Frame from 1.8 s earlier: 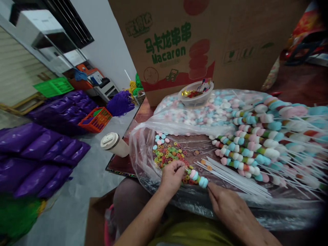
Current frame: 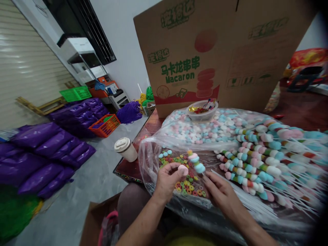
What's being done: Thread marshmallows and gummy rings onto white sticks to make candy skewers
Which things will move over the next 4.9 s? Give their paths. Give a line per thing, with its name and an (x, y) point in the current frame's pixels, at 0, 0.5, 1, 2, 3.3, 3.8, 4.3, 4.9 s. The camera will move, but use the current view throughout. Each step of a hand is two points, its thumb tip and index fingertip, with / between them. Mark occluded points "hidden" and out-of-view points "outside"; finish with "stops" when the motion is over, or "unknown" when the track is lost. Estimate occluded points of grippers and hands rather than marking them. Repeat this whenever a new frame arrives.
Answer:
candy skewer on white stick: (198, 165) (196, 180) (195, 180) (194, 184) (188, 180) (318, 116) (299, 130) hidden
pink marshmallow: (183, 170) (183, 167) (180, 167) (183, 170) (186, 170) (297, 103) hidden hidden
left hand: (184, 170)/(183, 166) (185, 171)/(182, 165) (183, 168)/(180, 164) (182, 173)/(184, 166) (186, 159)/(185, 169) (179, 157)/(178, 155) (169, 151)/(171, 152) (168, 158)/(173, 155)
right hand: (200, 180)/(198, 186) (207, 197)/(201, 197) (209, 199)/(200, 193) (209, 201)/(202, 200) (197, 194)/(191, 193) (320, 142)/(312, 150) (229, 190)/(226, 195) (185, 158)/(183, 159)

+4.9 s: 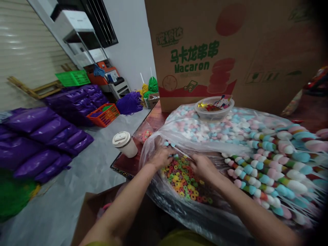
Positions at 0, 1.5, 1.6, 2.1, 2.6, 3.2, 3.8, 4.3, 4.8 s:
candy skewer on white stick: (182, 152) (194, 181) (194, 181) (191, 181) (211, 186) (202, 187) (207, 186) (198, 182) (203, 176)
blue marshmallow: hidden (183, 171) (183, 172) (185, 174) (212, 187) (203, 188) (208, 186) (199, 182) (204, 177)
orange gummy ring: hidden hidden hidden hidden hidden hidden hidden (194, 178) (198, 171)
left hand: (172, 158)/(178, 155) (187, 176)/(182, 166) (187, 176)/(183, 168) (185, 182)/(186, 175) (171, 160)/(172, 160) (192, 176)/(190, 176) (188, 169)/(189, 171) (191, 173)/(185, 162) (170, 148)/(171, 146)
right hand: (191, 161)/(188, 161) (212, 201)/(199, 186) (212, 201)/(199, 185) (208, 201)/(194, 185) (217, 195)/(212, 196) (212, 199)/(207, 200) (215, 196)/(208, 198) (203, 189)/(198, 189) (206, 187)/(203, 187)

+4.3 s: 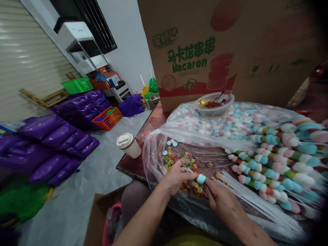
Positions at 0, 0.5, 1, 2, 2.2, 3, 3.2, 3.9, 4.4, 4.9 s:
candy skewer on white stick: (200, 178) (205, 172) (200, 179) (215, 182) (211, 181) (206, 188) (206, 188) (196, 182) (196, 183) (223, 198)
blue marshmallow: (201, 179) (206, 173) (201, 180) (216, 184) (212, 182) (209, 191) (210, 191) (198, 184) (199, 186) (228, 203)
blue marshmallow: hidden hidden hidden (197, 176) (203, 186) (193, 177) (194, 177) (190, 176) (192, 179) (216, 193)
orange gummy ring: (196, 175) (200, 168) (195, 174) (211, 175) (207, 173) (202, 185) (202, 185) (194, 180) (207, 188) (222, 198)
left hand: (193, 169)/(187, 160) (172, 146)/(173, 145) (166, 156)/(170, 152) (203, 179)/(200, 177) (205, 185)/(207, 182) (197, 181)/(194, 173) (193, 183)/(195, 174) (188, 183)/(193, 174) (188, 185)/(188, 170) (192, 175)/(192, 174)
right hand: (206, 186)/(202, 186) (209, 183)/(206, 183) (204, 189)/(202, 191) (213, 190)/(210, 199) (209, 190)/(209, 201) (220, 206)/(210, 200) (221, 207)/(213, 203) (209, 197)/(205, 203) (208, 198)/(202, 202) (232, 210)/(227, 215)

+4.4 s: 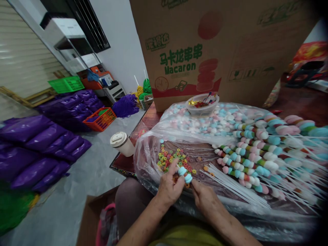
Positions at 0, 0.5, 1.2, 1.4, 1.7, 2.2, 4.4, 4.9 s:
candy skewer on white stick: (186, 176) (208, 187) (199, 184) (198, 185) (199, 186) (205, 184) (210, 162) (217, 167)
blue marshmallow: (188, 178) (213, 191) (203, 188) (202, 188) (203, 189) (209, 188) (212, 168) (220, 174)
blue marshmallow: (182, 172) (203, 183) (194, 180) (194, 182) (194, 182) (200, 179) (208, 157) (215, 162)
blue marshmallow: (162, 141) (162, 141) (162, 141) (162, 141) (162, 141) (162, 141) (162, 141) (175, 156)
pink marshmallow: hidden hidden hidden hidden hidden hidden (204, 176) (212, 179)
orange gummy ring: (195, 179) (208, 187) (198, 184) (198, 185) (198, 186) (204, 184) hidden hidden
green gummy ring: hidden hidden (184, 170) (184, 173) (188, 177) (195, 176) (206, 151) (213, 155)
left hand: (178, 177)/(179, 164) (182, 168)/(182, 168) (183, 170)/(184, 169) (184, 174)/(185, 172) (188, 176)/(191, 178) (186, 169)/(187, 169) (163, 146)/(163, 146) (177, 158)/(177, 155)
right hand: (196, 187)/(191, 192) (216, 196)/(212, 201) (210, 197)/(205, 201) (209, 197)/(205, 202) (209, 199)/(204, 202) (213, 194)/(209, 198) (206, 177)/(204, 177) (210, 180)/(208, 175)

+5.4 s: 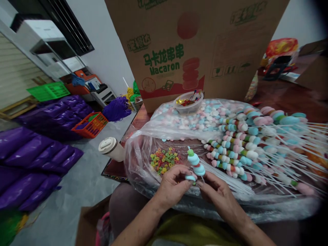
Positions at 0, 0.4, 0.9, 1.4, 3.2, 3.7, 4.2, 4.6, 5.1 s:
candy skewer on white stick: (196, 164) (195, 161) (202, 176) (196, 179) (263, 110) (268, 111) stops
blue marshmallow: (199, 169) (197, 165) (206, 180) (200, 184) hidden hidden hidden hidden hidden
blue marshmallow: (194, 159) (193, 155) (197, 171) (190, 175) hidden hidden hidden hidden hidden
blue marshmallow: (191, 178) (192, 173) (176, 164) (174, 163) hidden hidden hidden hidden hidden
pink marshmallow: (195, 178) (190, 174) (184, 170) (180, 166) hidden hidden hidden hidden hidden
green gummy ring: (191, 153) (191, 149) (191, 165) (185, 170) hidden hidden hidden hidden hidden
left hand: (194, 181)/(195, 177) (194, 181)/(192, 172) (181, 168)/(178, 163) (180, 168)/(178, 161) (187, 171)/(185, 168) (190, 211)/(196, 204) (179, 208)/(182, 202) (171, 133)/(171, 124) unknown
right hand: (195, 180)/(191, 173) (195, 174)/(194, 175) (207, 190)/(203, 191) (206, 195)/(199, 191) (279, 112)/(281, 121) (234, 214)/(228, 214) (231, 208)/(225, 206) (223, 174)/(219, 177) (197, 159)/(193, 157)

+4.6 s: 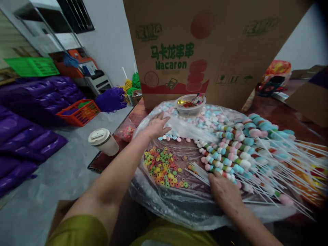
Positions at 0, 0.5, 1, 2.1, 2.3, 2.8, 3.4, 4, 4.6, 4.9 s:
thin white stick: hidden (181, 155) hidden hidden (192, 156) (188, 160) (185, 165) (173, 173) (198, 159) (179, 177)
blue marshmallow: hidden hidden hidden hidden hidden (176, 160) (174, 166) (163, 163) (173, 175) (164, 165)
right hand: (215, 178)/(210, 180) (192, 161)/(188, 159) (173, 135)/(174, 131) (183, 164)/(183, 164) (184, 160)/(187, 162) (178, 161)/(183, 164) (176, 164)/(172, 163) (179, 183)/(170, 176) (197, 160)/(192, 157) (184, 186)/(176, 180)

